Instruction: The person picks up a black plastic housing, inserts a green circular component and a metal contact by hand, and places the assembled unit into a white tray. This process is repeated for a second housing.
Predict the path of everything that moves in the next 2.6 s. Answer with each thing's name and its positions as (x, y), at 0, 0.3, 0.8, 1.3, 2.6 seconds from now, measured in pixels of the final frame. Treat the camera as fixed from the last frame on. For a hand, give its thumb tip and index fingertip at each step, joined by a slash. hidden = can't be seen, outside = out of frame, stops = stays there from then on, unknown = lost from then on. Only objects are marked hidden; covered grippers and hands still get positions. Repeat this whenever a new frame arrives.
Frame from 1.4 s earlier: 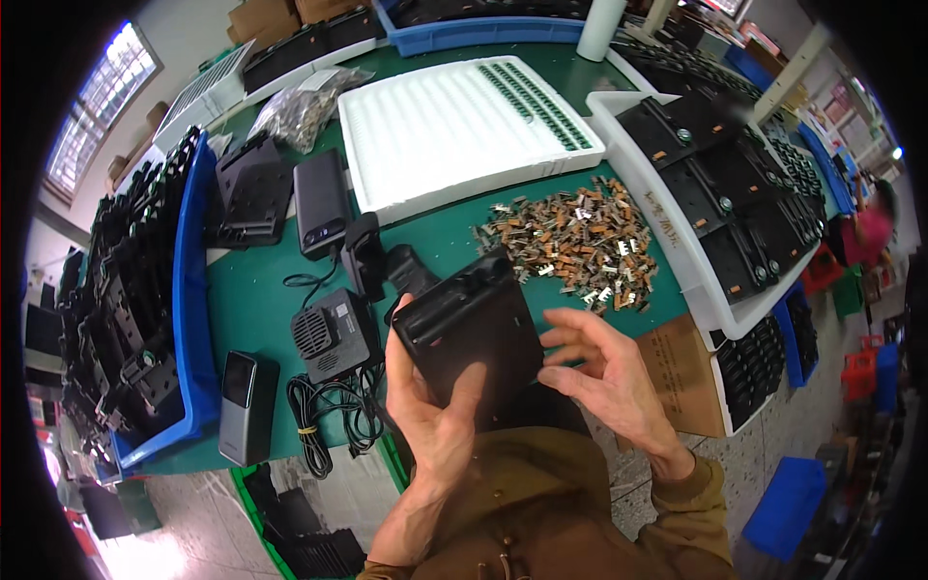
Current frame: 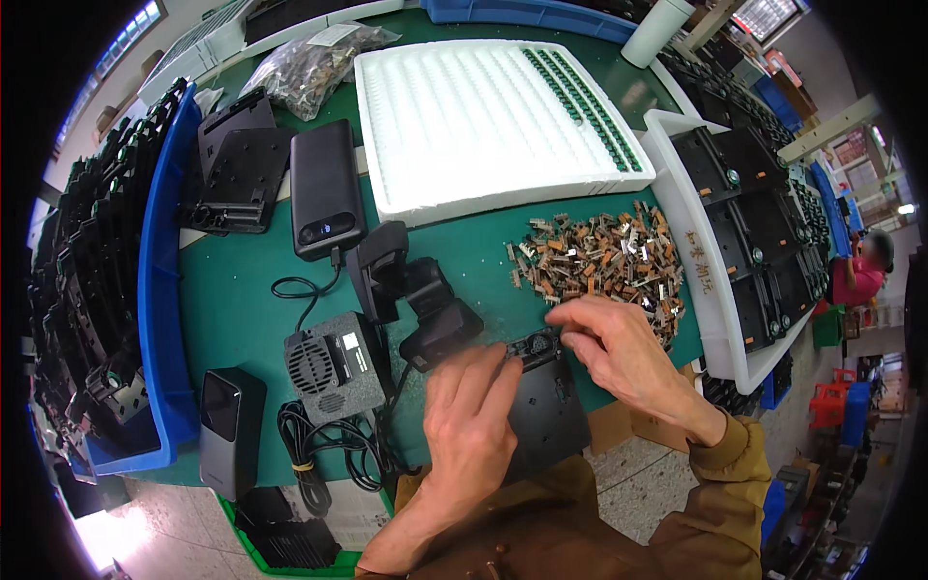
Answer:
right hand: (569, 334)/(558, 323) (598, 166)/(585, 157) (579, 128)/(578, 118) (579, 127)/(577, 119) (552, 351)/(551, 329)

